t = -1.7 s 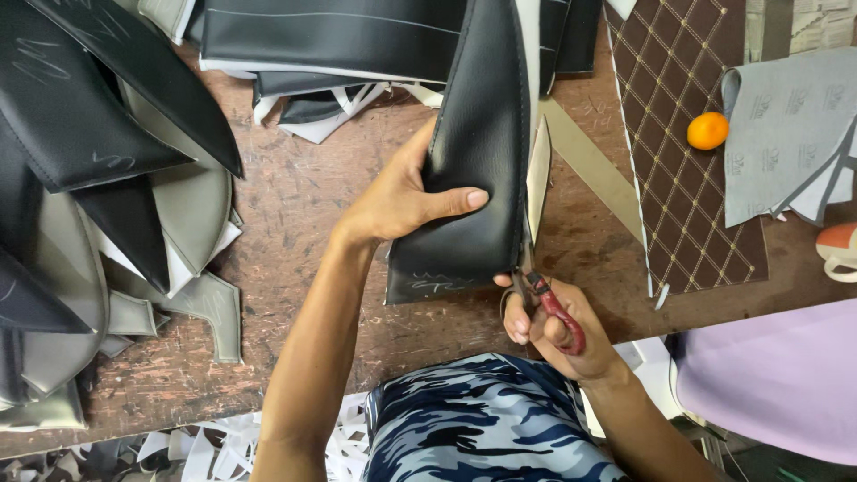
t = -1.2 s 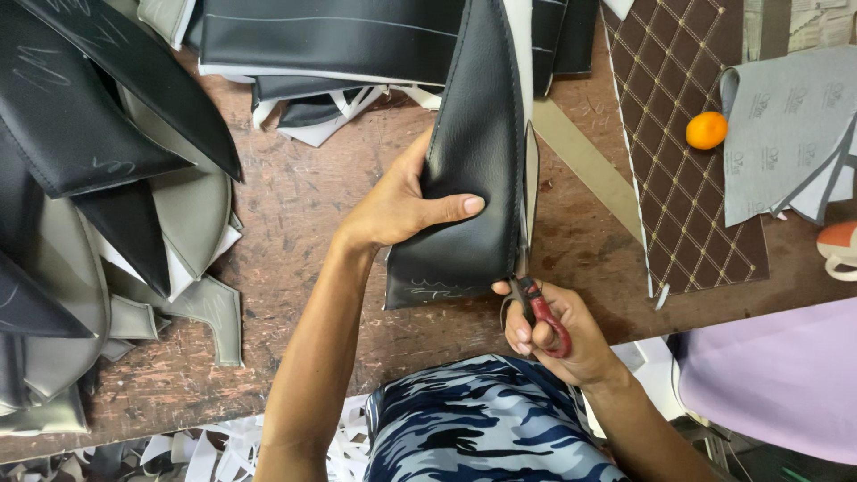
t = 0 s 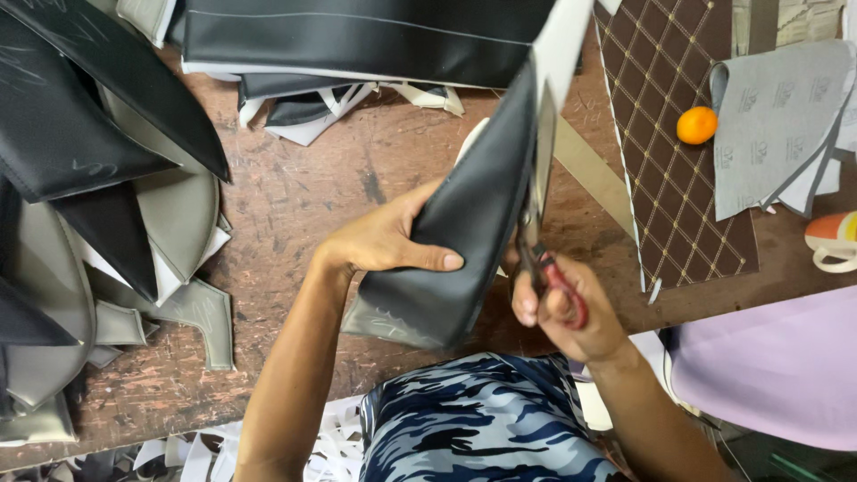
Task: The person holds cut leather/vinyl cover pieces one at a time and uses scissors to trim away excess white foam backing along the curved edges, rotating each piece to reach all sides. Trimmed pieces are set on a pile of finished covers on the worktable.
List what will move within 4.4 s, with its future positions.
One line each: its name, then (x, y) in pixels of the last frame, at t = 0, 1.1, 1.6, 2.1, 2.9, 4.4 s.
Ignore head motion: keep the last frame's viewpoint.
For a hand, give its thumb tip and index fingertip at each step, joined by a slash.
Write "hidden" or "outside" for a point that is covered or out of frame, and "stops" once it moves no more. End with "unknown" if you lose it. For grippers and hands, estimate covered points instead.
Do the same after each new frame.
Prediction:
red-handled scissors: (532, 234) (539, 207) (579, 184) (596, 189) (565, 151) (499, 135)
black triangular leather piece: (462, 228) (446, 242) (79, 157) (131, 64) stops
white V-shaped foam offcut: hidden (466, 201) (466, 201) (466, 201) (247, 341) hidden
left hand: (459, 269)/(478, 185) (416, 282)/(447, 205) (186, 262)/(149, 170) unknown
right hand: (560, 300)/(515, 268) (560, 275)/(525, 237) (586, 247)/(561, 216) (595, 239)/(577, 219) (553, 208)/(544, 183) (481, 192)/(474, 157)

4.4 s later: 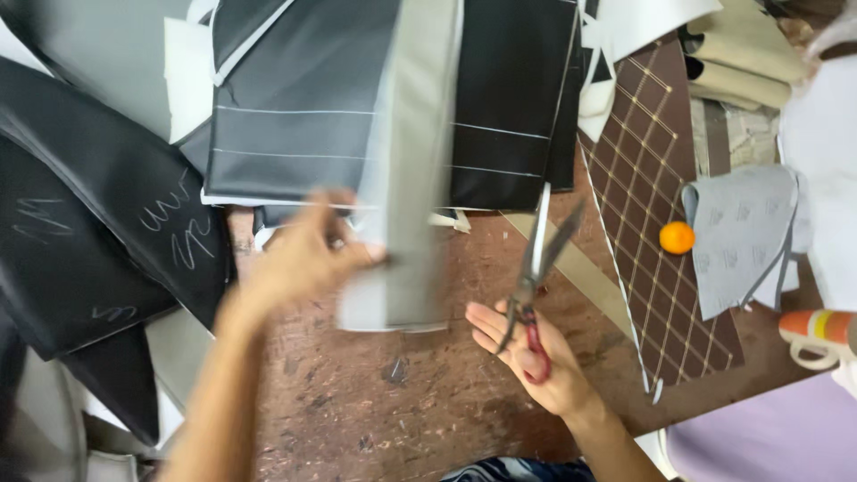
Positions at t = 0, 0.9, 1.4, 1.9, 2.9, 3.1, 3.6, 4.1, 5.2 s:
red-handled scissors: (526, 291) (576, 312) (661, 113) (693, 59) (677, 124) (628, 198) (554, 338) (546, 416) (540, 424)
long grey leather strip: (412, 167) (462, 186) (447, 173) (448, 161) (451, 163) (462, 195) (505, 226) (436, 238) (454, 271)
left hand: (380, 252)/(342, 210) (448, 337)/(420, 303) (409, 373)/(380, 354) (410, 370)/(383, 352) (412, 371)/(394, 356) (420, 387)/(423, 357) (504, 339)/(493, 303) (432, 273)/(407, 233) (451, 286)/(423, 242)
right hand: (516, 351)/(500, 305) (555, 336)/(552, 320) (631, 111)/(631, 128) (667, 78)/(666, 84) (654, 128)/(641, 145) (620, 220)/(601, 221) (547, 384)/(536, 354) outside/(527, 423) outside/(528, 445)

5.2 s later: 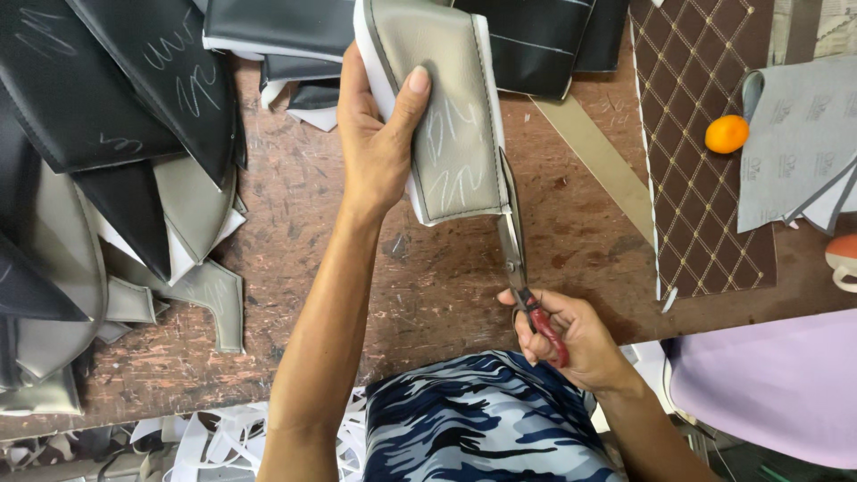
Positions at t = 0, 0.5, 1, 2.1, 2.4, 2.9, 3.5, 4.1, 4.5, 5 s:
red-handled scissors: (517, 274) (507, 274) (509, 290) (518, 271) (516, 278) (526, 260) (536, 234) (541, 205) (544, 187) (549, 165)
long grey leather strip: (428, 67) (435, 97) (457, 133) (479, 168) (481, 174) (492, 181) (501, 175) (508, 160) stops
left hand: (421, 77)/(398, 33) (437, 142)/(424, 114) (454, 187)/(440, 160) (471, 246)/(465, 222) (473, 254)/(470, 234) (477, 272)/(478, 249) (480, 298)/(483, 267) (473, 313)/(477, 277) (469, 318)/(472, 285) (468, 326)/(472, 291)
right hand: (532, 342)/(504, 298) (533, 334)/(493, 300) (527, 318)/(491, 303) (537, 295)/(499, 288) (530, 298)/(505, 296) (540, 277)/(510, 273) (546, 256)/(521, 256) (546, 229)/(522, 233) (550, 214)/(529, 215) (552, 186)/(534, 189)

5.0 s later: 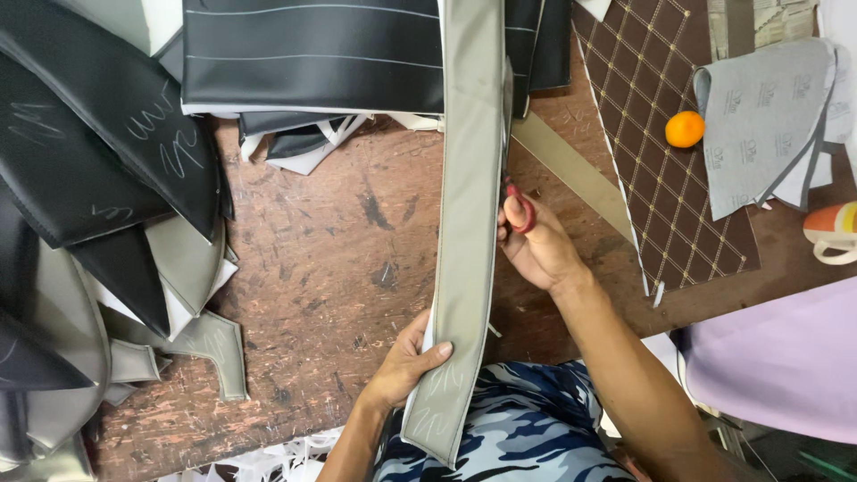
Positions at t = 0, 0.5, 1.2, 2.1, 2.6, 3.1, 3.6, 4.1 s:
red-handled scissors: (509, 181) (508, 156) (507, 228) (498, 214) (503, 203) (520, 171) (539, 145) (547, 120)
long grey leather strip: (473, 174) (472, 170) (439, 180) (434, 183) (449, 185) (461, 197) (461, 215) (458, 216)
left hand: (453, 345)/(457, 309) (460, 359)/(468, 325) outside outside (437, 45)/outside (466, 125)/(460, 68) (473, 177)/(483, 129) (467, 203)/(476, 154)
right hand: (514, 200)/(499, 205) (501, 180)/(489, 178) (496, 269)/(485, 217) (517, 290)/(480, 244) (518, 271)/(482, 234) (541, 249)/(492, 201) (550, 219)/(504, 168) (559, 203)/(511, 163)

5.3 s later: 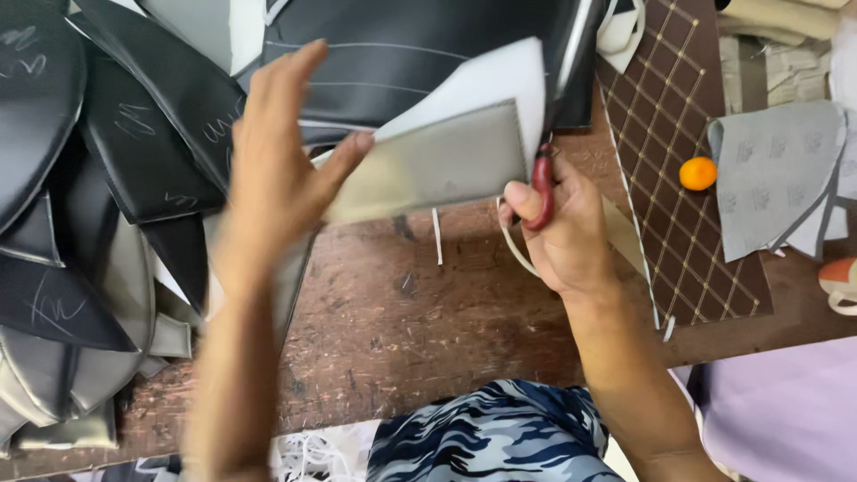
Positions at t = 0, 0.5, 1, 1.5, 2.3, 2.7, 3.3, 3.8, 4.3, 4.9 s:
red-handled scissors: (548, 141) (536, 188) (505, 238) (506, 240) (517, 236) (506, 278) (501, 289) (498, 281) (502, 286) (507, 291)
long grey leather strip: (368, 181) (354, 158) (344, 162) (348, 163) (345, 164) (360, 147) (385, 170) (398, 163) (405, 148) (405, 150)
left hand: (381, 157)/(357, 100) (446, 155)/(448, 138) (444, 150)/(440, 132) (448, 154)/(443, 135) (412, 180)/(408, 160) (358, 123)/(328, 85) (373, 137)/(371, 123) (393, 140)/(383, 114) (421, 176)/(414, 120) (437, 216)/(441, 159)
right hand: (513, 190)/(513, 158) (508, 249)/(502, 214) (528, 305)/(488, 259) (523, 310)/(490, 266) (523, 296)/(495, 258) (538, 334)/(494, 297) (557, 354)/(490, 316) (529, 351)/(490, 309) (524, 344)/(489, 303) (526, 341)/(495, 313)

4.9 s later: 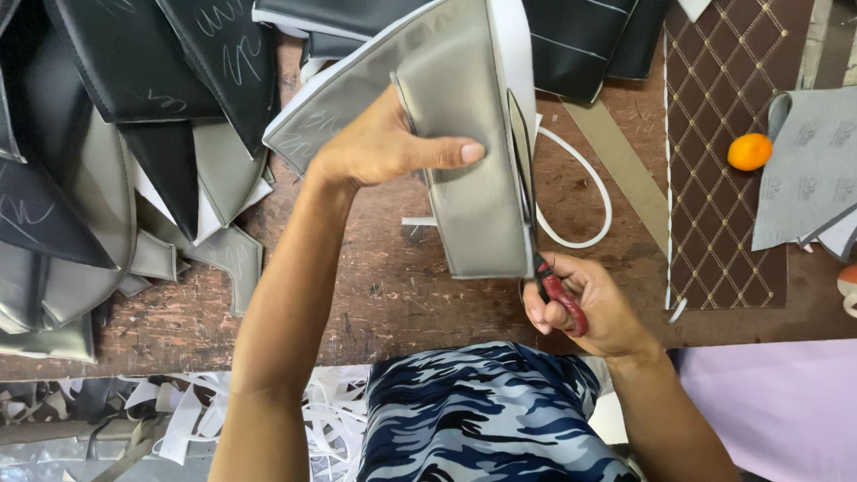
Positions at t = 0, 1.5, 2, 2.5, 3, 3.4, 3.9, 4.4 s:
red-handled scissors: (537, 257) (543, 275) (530, 284) (556, 295) (544, 275) (540, 264) (543, 236) (543, 257)
long grey leather strip: (449, 74) (483, 124) (471, 153) (484, 160) (484, 161) (486, 154) (491, 136) (459, 160)
left hand: (476, 162)/(487, 92) (492, 169)/(430, 74) (466, 181)/(460, 139) (475, 68)/(442, 22) (489, 87)/outside (494, 91)/outside (510, 134)/(449, 42) (393, 34)/(357, 18)
right hand: (554, 315)/(516, 278) (561, 329)/(522, 298) (518, 325)/(509, 284) (545, 340)/(526, 298) (569, 345)/(511, 292) (557, 334)/(515, 295) (530, 293)/(511, 236) (529, 302)/(524, 251)

